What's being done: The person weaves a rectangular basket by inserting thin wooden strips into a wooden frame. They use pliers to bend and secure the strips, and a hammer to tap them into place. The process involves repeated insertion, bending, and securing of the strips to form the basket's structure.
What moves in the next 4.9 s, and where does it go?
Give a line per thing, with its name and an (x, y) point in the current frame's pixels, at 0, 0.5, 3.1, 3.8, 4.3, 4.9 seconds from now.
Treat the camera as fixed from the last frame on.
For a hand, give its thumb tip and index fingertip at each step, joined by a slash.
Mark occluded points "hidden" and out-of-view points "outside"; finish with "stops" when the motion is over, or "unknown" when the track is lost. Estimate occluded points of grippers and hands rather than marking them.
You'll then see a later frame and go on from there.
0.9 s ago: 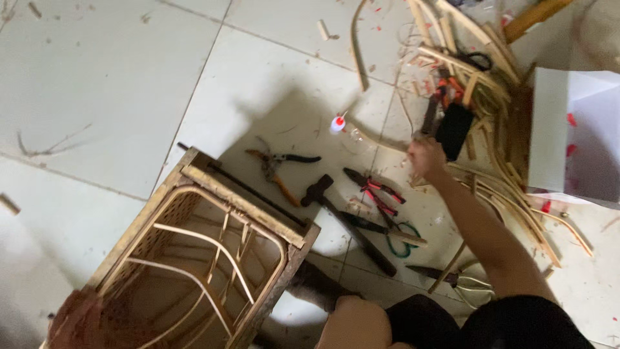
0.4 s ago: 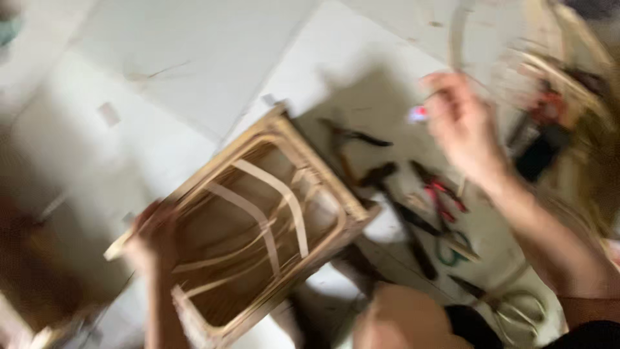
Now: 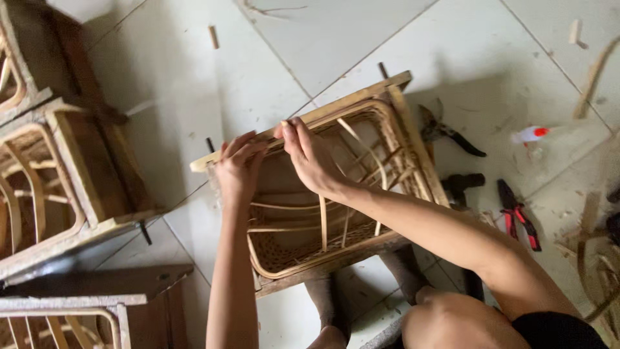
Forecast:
wooden frame with woven basket: (325, 189) (322, 186) (301, 197) (344, 181) stops
thin bamboo strip: hidden hidden (615, 297) (305, 207) (313, 198) (312, 196)
left hand: (264, 148)/(263, 143) (267, 145)/(266, 139) (227, 178)/(223, 169) (252, 153)/(249, 147) stops
right hand: (288, 127)/(279, 135) (280, 136)/(278, 142) outside (264, 144)/(262, 154) (264, 150)/(268, 154) (277, 164)/(279, 168)

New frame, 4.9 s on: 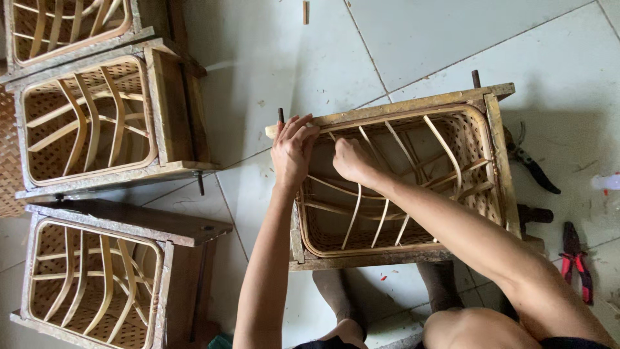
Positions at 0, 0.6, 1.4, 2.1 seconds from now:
wooden frame with woven basket: (397, 181) (397, 180) (400, 178) (379, 185)
left hand: (313, 134)/(315, 128) (303, 230)/(286, 199) (313, 242)/(296, 211) (339, 273)/(360, 251)
right hand: (335, 151)/(335, 155) (544, 169)/(539, 159) (501, 239)/(521, 230) (509, 234)/(537, 224)

